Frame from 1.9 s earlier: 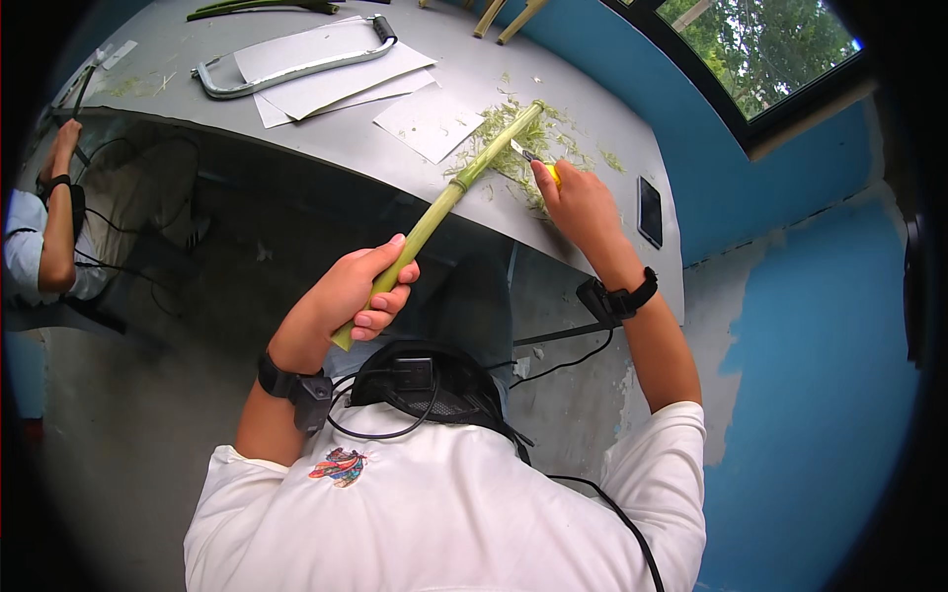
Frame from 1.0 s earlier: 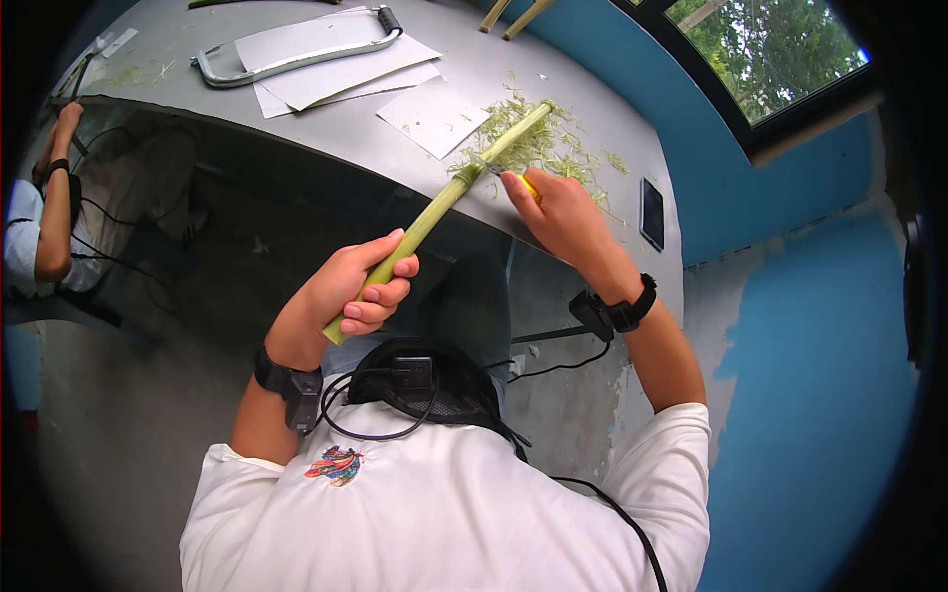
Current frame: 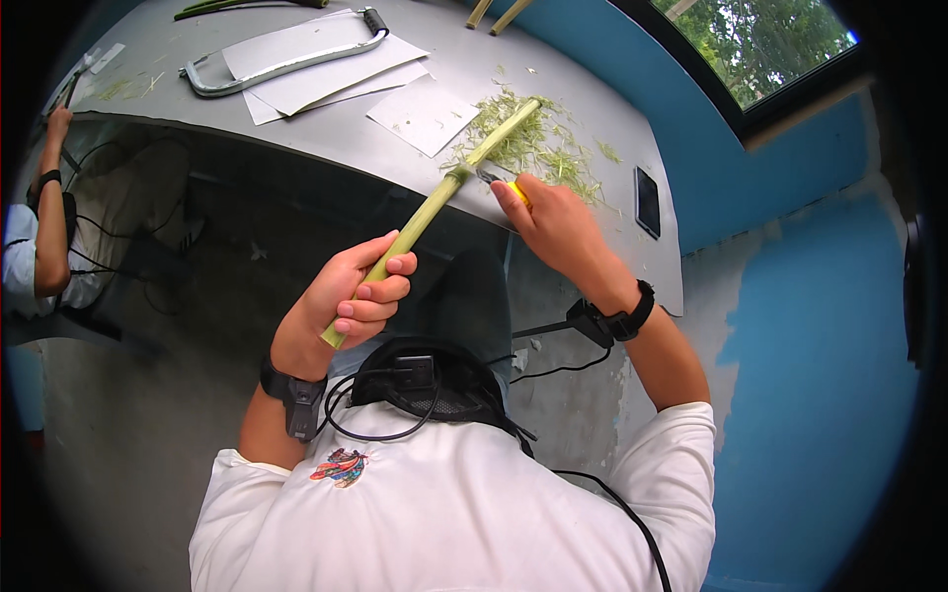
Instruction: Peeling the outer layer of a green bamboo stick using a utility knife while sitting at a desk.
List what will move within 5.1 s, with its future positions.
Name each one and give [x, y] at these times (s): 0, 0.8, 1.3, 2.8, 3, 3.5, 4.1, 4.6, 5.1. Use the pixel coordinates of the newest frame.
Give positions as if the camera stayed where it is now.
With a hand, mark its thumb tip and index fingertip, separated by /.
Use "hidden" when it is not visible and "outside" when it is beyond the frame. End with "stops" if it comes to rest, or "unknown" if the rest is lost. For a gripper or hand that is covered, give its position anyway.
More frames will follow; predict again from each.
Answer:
yellow and black utility knife: [514, 189] [550, 164] [539, 162] [511, 175] [553, 150] [559, 156] [539, 144] [557, 149] [524, 160]
left hand: [387, 237]/[384, 266] [393, 238]/[380, 263] [395, 240]/[382, 261] [397, 235]/[385, 258] [399, 239]/[388, 263] [405, 238]/[402, 282] [415, 234]/[407, 268] [426, 232]/[395, 248] [413, 234]/[383, 253]
right hand: [499, 188]/[529, 209] [538, 161]/[563, 186] [525, 161]/[551, 183] [497, 181]/[526, 192] [539, 148]/[566, 172] [543, 148]/[569, 178] [521, 148]/[549, 171] [535, 140]/[566, 168] [504, 152]/[538, 180]

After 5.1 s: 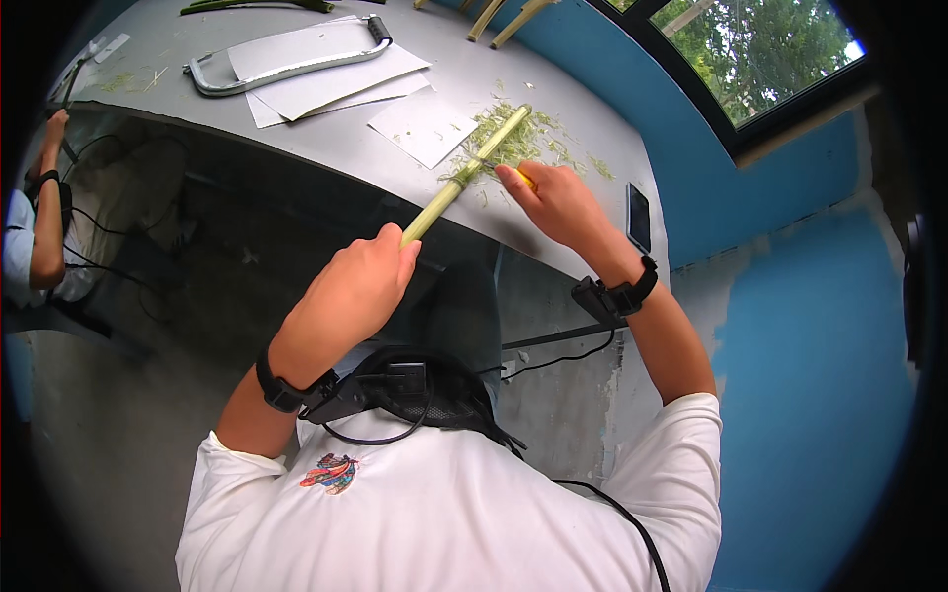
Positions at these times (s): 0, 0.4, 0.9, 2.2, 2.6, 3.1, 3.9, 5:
green bamboo stick: [436, 207] [437, 206] [437, 203] [455, 203] [459, 200] stops
yellow and black utility knife: [521, 178] [504, 182] [526, 162] [541, 178] [551, 171] [532, 189] [579, 180] [543, 179]
left hand: [414, 248]/[384, 265] [417, 240]/[389, 257] [416, 237]/[388, 256] [428, 227]/[394, 243] [431, 231]/[397, 244] [430, 233]/[395, 244] [435, 235]/[399, 241] [419, 242]/[383, 254]
right hand: [503, 170]/[533, 197] [491, 176]/[527, 201] [505, 161]/[536, 187] [527, 171]/[553, 200] [535, 165]/[557, 193] [520, 180]/[538, 208] [564, 168]/[583, 199] [526, 171]/[548, 203]

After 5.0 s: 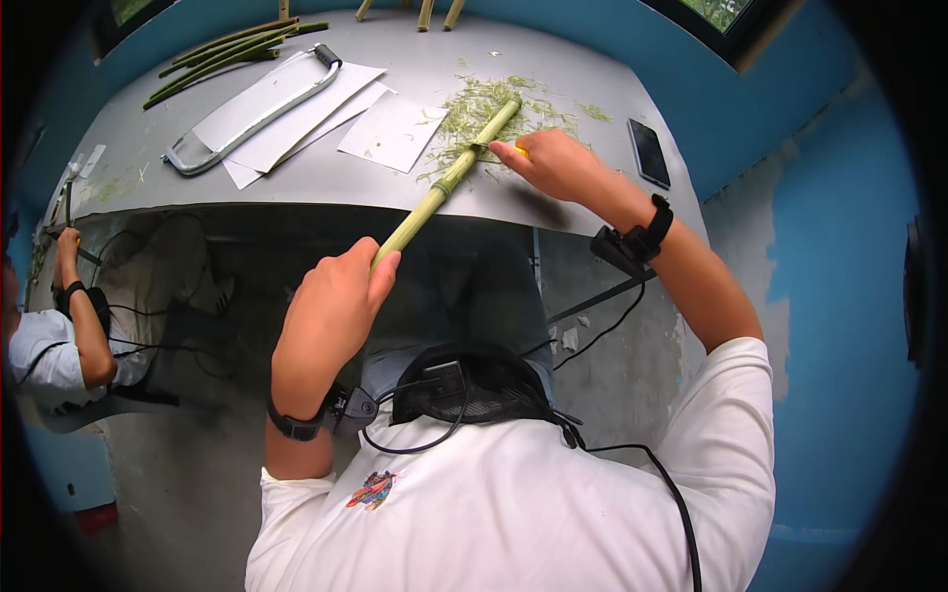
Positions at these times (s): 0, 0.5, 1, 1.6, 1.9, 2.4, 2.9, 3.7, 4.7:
yellow and black utility knife: [517, 151] [525, 135] [535, 137] [534, 132] [524, 132] [504, 148] [510, 149] [497, 163] [595, 137]
right hand: [493, 150]/[533, 174] [503, 135]/[546, 153] [507, 132]/[549, 158] [508, 134]/[547, 154] [500, 132]/[544, 153] [480, 150]/[530, 167] [487, 147]/[532, 167] [481, 161]/[525, 175] [577, 126]/[606, 154]

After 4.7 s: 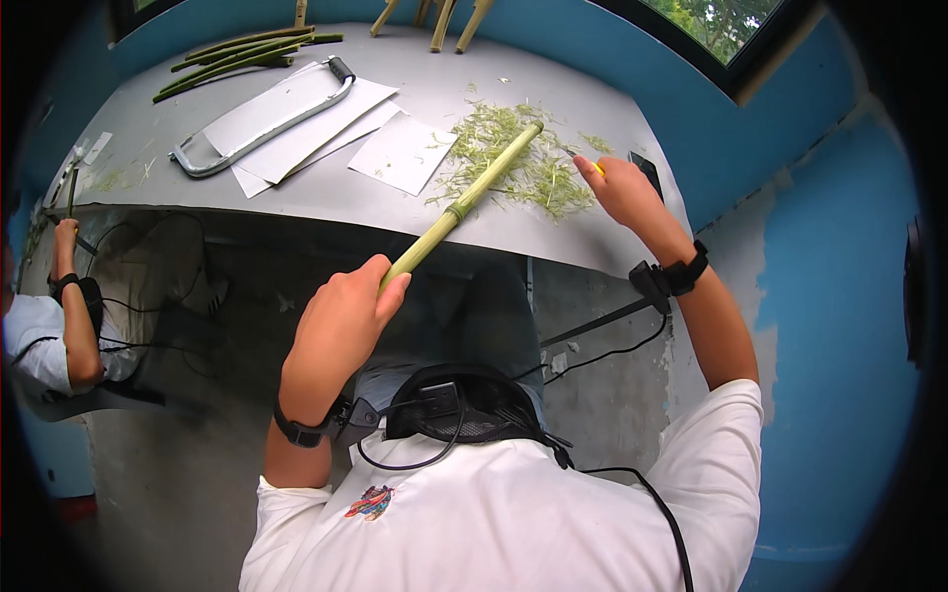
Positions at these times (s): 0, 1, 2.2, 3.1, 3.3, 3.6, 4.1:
green bamboo stick: [443, 225] [520, 213] [529, 231] [498, 212] [486, 207] [472, 204] [463, 209]
yellow and black utility knife: [594, 167] [652, 220] [648, 216] [627, 215] [580, 217] [522, 207] [544, 178]
left hand: [403, 278]/[376, 291] [447, 260]/[419, 255] [451, 262]/[423, 254] [441, 247]/[430, 241] [434, 243]/[419, 255] [422, 242]/[417, 264] [417, 248]/[415, 272]
right hand: [578, 157]/[604, 184] [665, 199]/[640, 225] [665, 197]/[638, 220] [631, 200]/[618, 233] [566, 210]/[582, 232] [508, 209]/[541, 223] [522, 179]/[554, 196]

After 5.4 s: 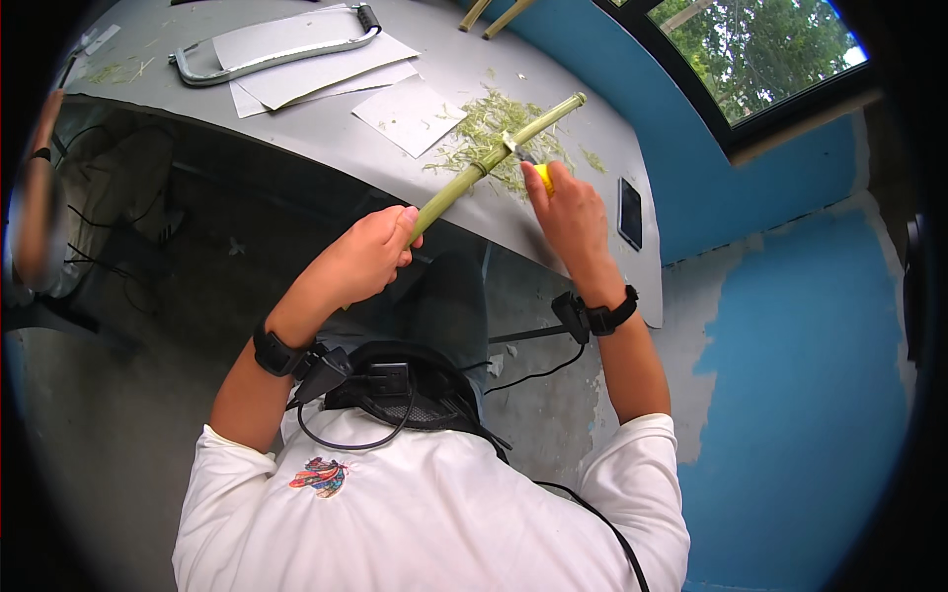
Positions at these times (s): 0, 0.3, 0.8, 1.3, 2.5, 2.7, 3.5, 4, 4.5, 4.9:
yellow and black utility knife: [541, 173] [536, 186] [562, 175] [517, 192] [514, 195] [523, 176] [515, 184] [519, 186] [527, 191] [512, 190]
left hand: [416, 210]/[410, 248] [410, 213]/[409, 252] [412, 220]/[415, 259] [412, 219]/[419, 251] [425, 218]/[419, 258] [428, 212]/[416, 255] [434, 211]/[425, 258] [429, 216]/[418, 265] stops
right hand: [528, 170]/[554, 194] [518, 182]/[541, 206] [545, 166]/[566, 188] [503, 194]/[531, 209] [498, 196]/[525, 215] [512, 177]/[537, 196] [500, 184]/[526, 200] [503, 186]/[528, 204] [513, 188]/[535, 216] [500, 186]/[523, 207]

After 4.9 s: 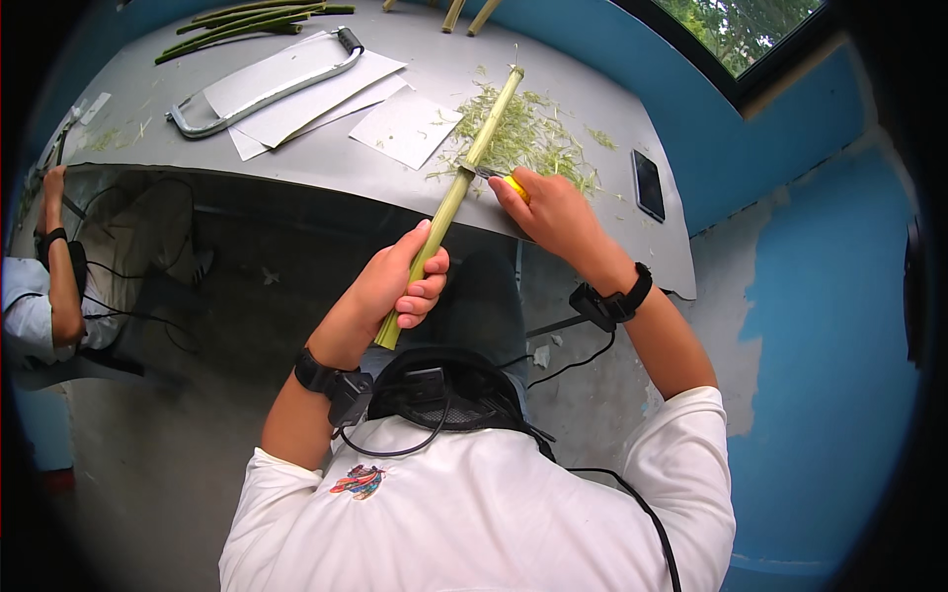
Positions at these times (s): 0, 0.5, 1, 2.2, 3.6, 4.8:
green bamboo stick: [452, 201] [453, 198] [455, 196] [470, 196] [467, 194] [482, 189]
yellow and black utility knife: [511, 184] [512, 182] [514, 182] [520, 179] [532, 184] [531, 188]
left hand: [427, 222]/[425, 271] [425, 223]/[431, 258] [417, 216]/[452, 250] [442, 220]/[448, 258] [442, 219]/[460, 249] [456, 229]/[455, 269]

